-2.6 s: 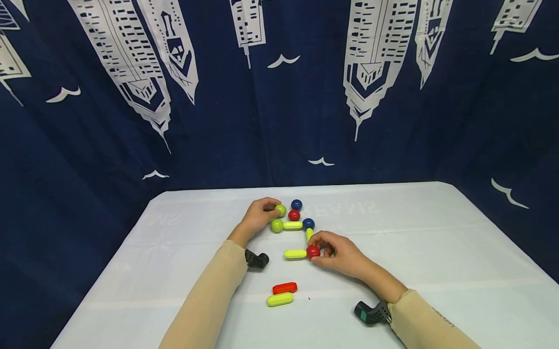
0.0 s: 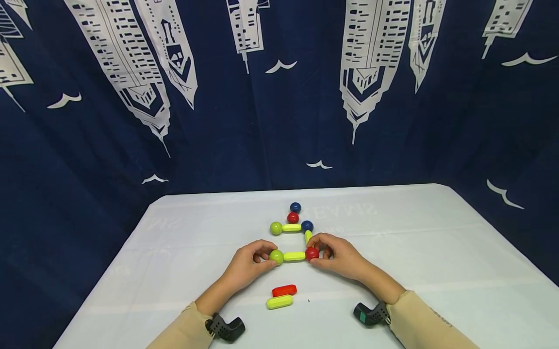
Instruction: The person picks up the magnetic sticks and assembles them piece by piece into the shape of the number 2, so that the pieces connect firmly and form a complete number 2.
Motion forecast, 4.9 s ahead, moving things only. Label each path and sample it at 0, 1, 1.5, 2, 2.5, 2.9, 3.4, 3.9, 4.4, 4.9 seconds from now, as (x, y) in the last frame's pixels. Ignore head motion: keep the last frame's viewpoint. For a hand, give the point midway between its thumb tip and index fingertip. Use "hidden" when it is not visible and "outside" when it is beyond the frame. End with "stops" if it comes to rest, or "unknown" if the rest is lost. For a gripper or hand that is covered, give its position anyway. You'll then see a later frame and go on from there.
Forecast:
red magnetic stick: (284, 291) (284, 291) (284, 291) (284, 290) (282, 287) (273, 274) (267, 263) (268, 262) (273, 265) (278, 267)
left hand: (283, 256) (280, 251) (278, 260) (287, 289) (284, 287) (275, 278) (268, 268) (271, 268) (278, 272) (281, 274)

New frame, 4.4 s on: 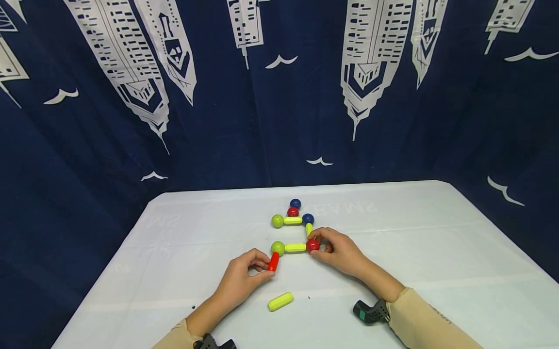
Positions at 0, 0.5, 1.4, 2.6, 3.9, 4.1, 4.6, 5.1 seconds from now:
red magnetic ball: (293, 212) (293, 212) (293, 212) (293, 212) (292, 212) (290, 210) (279, 209) (269, 241)
left hand: (278, 269) (282, 271) (283, 271) (286, 211) (300, 210) (297, 208) (286, 206) (277, 238)

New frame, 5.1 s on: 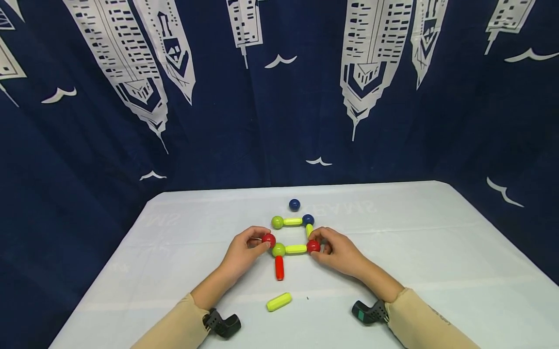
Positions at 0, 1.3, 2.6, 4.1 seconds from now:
red magnetic ball: (268, 241) (264, 266) (265, 269) (275, 278)
left hand: (276, 238) (274, 266) (275, 267) (283, 277)
right hand: (317, 248) (316, 245) (287, 250) (285, 243)

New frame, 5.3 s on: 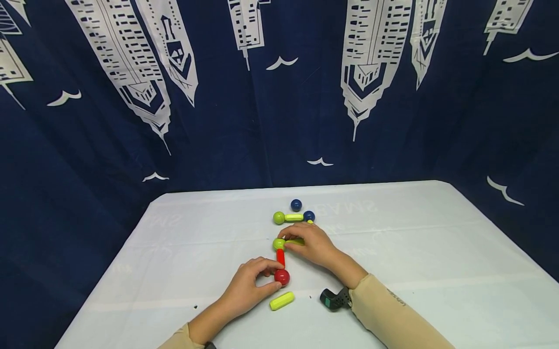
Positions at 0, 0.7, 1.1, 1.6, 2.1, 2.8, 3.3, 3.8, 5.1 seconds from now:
yellow magnetic stick: (282, 301) (282, 301) (282, 301) (282, 301) (282, 301) (284, 298) (303, 264) (304, 269) (304, 269)
right hand: (287, 243) (289, 244) (290, 284) (293, 298) (295, 299) (298, 296) (317, 268) (320, 270) (313, 256)

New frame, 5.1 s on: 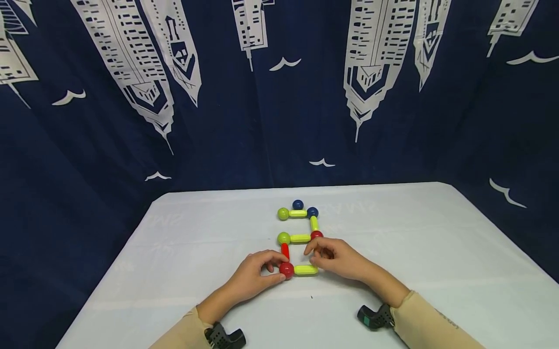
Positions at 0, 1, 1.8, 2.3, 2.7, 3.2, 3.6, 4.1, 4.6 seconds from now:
blue magnetic ball: (298, 205) (298, 205) (298, 204) (297, 204) (300, 195) (307, 207) (315, 226) (324, 256) (326, 265)
right hand: (314, 257) (304, 197) unknown

